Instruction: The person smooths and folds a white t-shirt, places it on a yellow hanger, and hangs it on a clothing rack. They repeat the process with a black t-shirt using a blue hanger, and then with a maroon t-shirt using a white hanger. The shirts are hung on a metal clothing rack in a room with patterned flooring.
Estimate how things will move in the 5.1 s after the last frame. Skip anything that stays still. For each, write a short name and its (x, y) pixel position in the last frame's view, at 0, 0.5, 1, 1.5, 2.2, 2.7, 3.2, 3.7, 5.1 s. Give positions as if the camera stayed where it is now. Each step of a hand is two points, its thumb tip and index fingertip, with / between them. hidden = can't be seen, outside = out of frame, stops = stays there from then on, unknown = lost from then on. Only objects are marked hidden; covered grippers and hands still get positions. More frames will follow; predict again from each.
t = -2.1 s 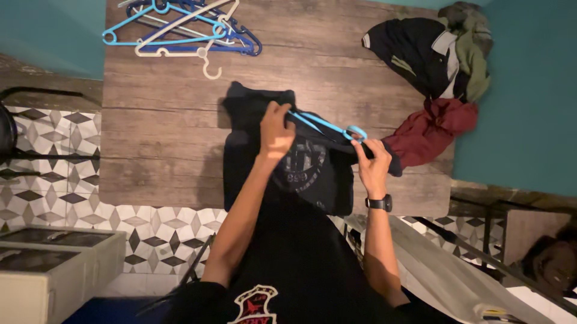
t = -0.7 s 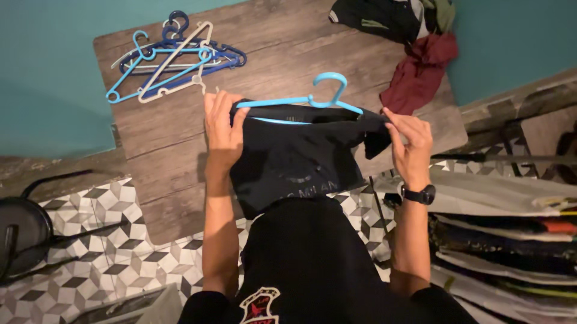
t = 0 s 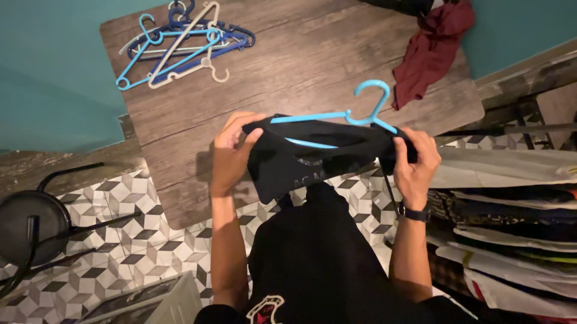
black t-shirt: (311, 160) (342, 160) (384, 164) (455, 168) (491, 168) (485, 178) (488, 189) (522, 205) (524, 191)
light blue plastic hanger: (347, 121) (379, 133) (410, 130) (501, 163) (522, 174) (530, 188) (574, 218) outside outside
left hand: (259, 130)/(261, 118) (317, 123)/(321, 116) (376, 118)/(379, 111) (475, 141)/(480, 134) (499, 153)/(507, 145) (451, 134)/(455, 123) (416, 131)/(414, 123) (418, 124)/(422, 99) (451, 83)/(468, 47)
right hand: (397, 138)/(402, 131) (422, 155)/(429, 143) (477, 168)/(494, 155) (515, 203)/(547, 186) (537, 209)/(553, 195) (565, 219)/outside outside outside outside

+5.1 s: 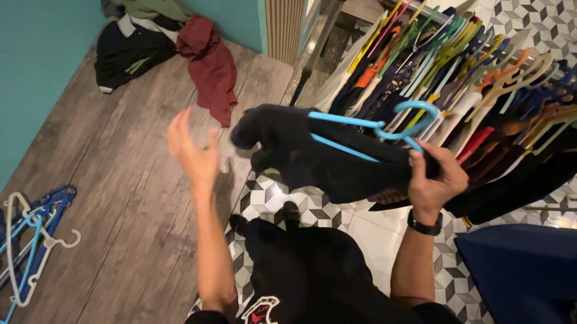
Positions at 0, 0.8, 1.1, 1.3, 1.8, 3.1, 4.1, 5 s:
black t-shirt: (320, 157) (323, 154) (317, 155) (319, 153) (317, 161) (318, 150) (306, 129) (311, 117)
light blue plastic hanger: (379, 130) (301, 120) (292, 122) (290, 120) (330, 134) (318, 101) (312, 84) (319, 61)
left hand: (214, 132)/(189, 110) (248, 120)/(248, 117) (241, 125)/(241, 123) (239, 126)/(238, 123) (275, 138)/(265, 120) (269, 112)/(265, 102) (302, 74)/(314, 59) (328, 72)/(340, 54)
right hand: (416, 148)/(422, 142) (392, 140)/(400, 130) (402, 142)/(406, 132) (408, 136)/(413, 129) (369, 153)/(373, 145) (373, 138)/(377, 130) (319, 156)/(316, 136) (311, 133)/(316, 113)

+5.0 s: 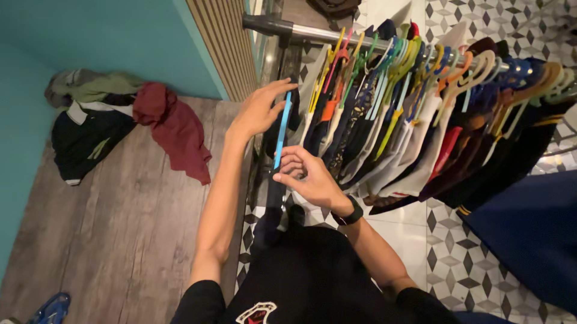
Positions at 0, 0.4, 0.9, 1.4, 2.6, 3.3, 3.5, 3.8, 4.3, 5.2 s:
black t-shirt: (273, 157) (267, 152) (250, 140) (248, 139) (251, 120) (264, 126) (272, 124) (287, 123) (249, 202) (249, 202)
light blue plastic hanger: (283, 129) (272, 118) (256, 98) (254, 93) (211, 198) stops
left hand: (283, 104)/(293, 85) (281, 103)/(286, 78) (276, 105)/(280, 80) (278, 104)/(278, 80) (270, 147)/(253, 117) (273, 177)/(267, 159) (272, 184)/(270, 167) (267, 197)/(267, 181) (285, 186)/(275, 154) (267, 267)/(260, 249)
right hand: (277, 179)/(279, 156) (275, 169)/(278, 148) (263, 152)/(269, 132) (263, 146)/(269, 128) (269, 138)/(276, 118) (264, 151)/(275, 116) (269, 143)/(281, 109) (278, 132)/(291, 98) (290, 194)/(281, 168) (296, 273)/(294, 236)

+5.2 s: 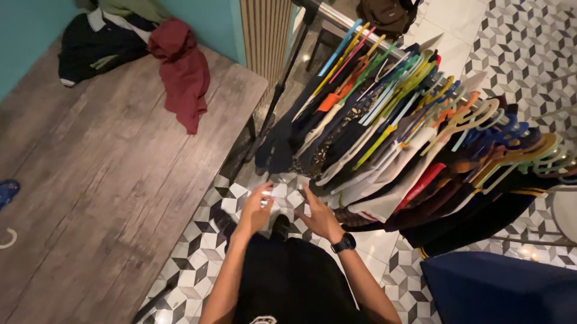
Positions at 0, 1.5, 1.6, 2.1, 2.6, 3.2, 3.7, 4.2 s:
maroon t-shirt: (182, 72) (182, 72) (182, 72) (182, 72) (160, 144) (168, 147) (172, 153) (146, 159)
left hand: (273, 199)/(272, 182) (125, 228)/(118, 212) (128, 217)/(120, 206) (154, 166)/(148, 156) (175, 165)/(162, 148) (164, 165)/(153, 161) (157, 171)/(148, 165) (116, 175)/(107, 180)
right hand: (295, 213)/(305, 181) (175, 197)/(181, 165) (188, 182)/(195, 155) (177, 143)/(175, 121) (183, 149)/(188, 143) (186, 141)/(191, 114) (188, 149)/(191, 121) (163, 115)/(165, 109)

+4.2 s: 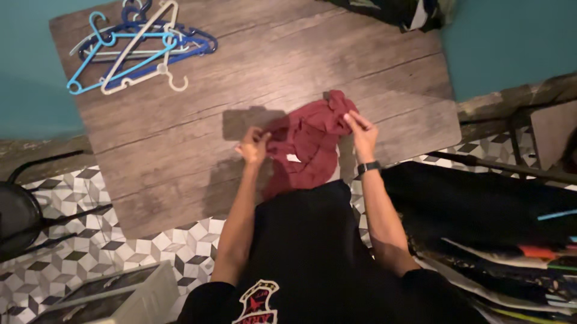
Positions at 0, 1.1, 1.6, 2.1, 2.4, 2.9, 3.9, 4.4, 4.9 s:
maroon t-shirt: (305, 144) (281, 113) (293, 104) (300, 125) (309, 124) (298, 98) (271, 81) (257, 58) (262, 78)
left hand: (270, 133)/(261, 132) (246, 115)/(238, 113) (314, 147)/(314, 125) (297, 128)/(279, 87) (297, 137)/(296, 119) (244, 92)/(229, 91) (219, 59)/(206, 53) (267, 135)/(263, 112) (273, 150)/(275, 116)
right hand: (346, 116)/(350, 110) (329, 100)/(328, 98) (303, 110)/(303, 106) (318, 108)/(311, 98) (324, 99)/(319, 93) (362, 68)/(361, 54) (320, 46)/(321, 34) (286, 122)/(287, 101) (278, 140)/(289, 133)

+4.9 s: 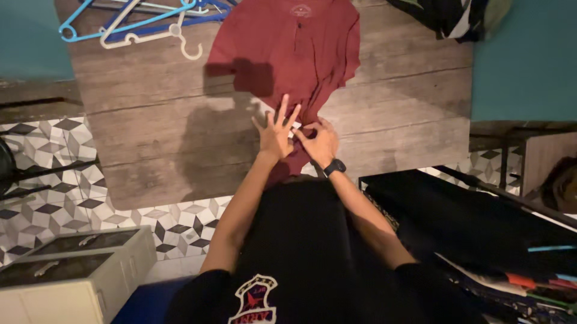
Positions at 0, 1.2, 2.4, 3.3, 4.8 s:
maroon t-shirt: (290, 63) (295, 77) (296, 76) (298, 76) (301, 79)
left hand: (289, 142)/(298, 107) (294, 133)/(293, 121) stops
right hand: (296, 133)/(308, 127) (357, 154)/(355, 147) (373, 128)/(369, 127) (332, 161)/(341, 148) (365, 147)/(382, 137)

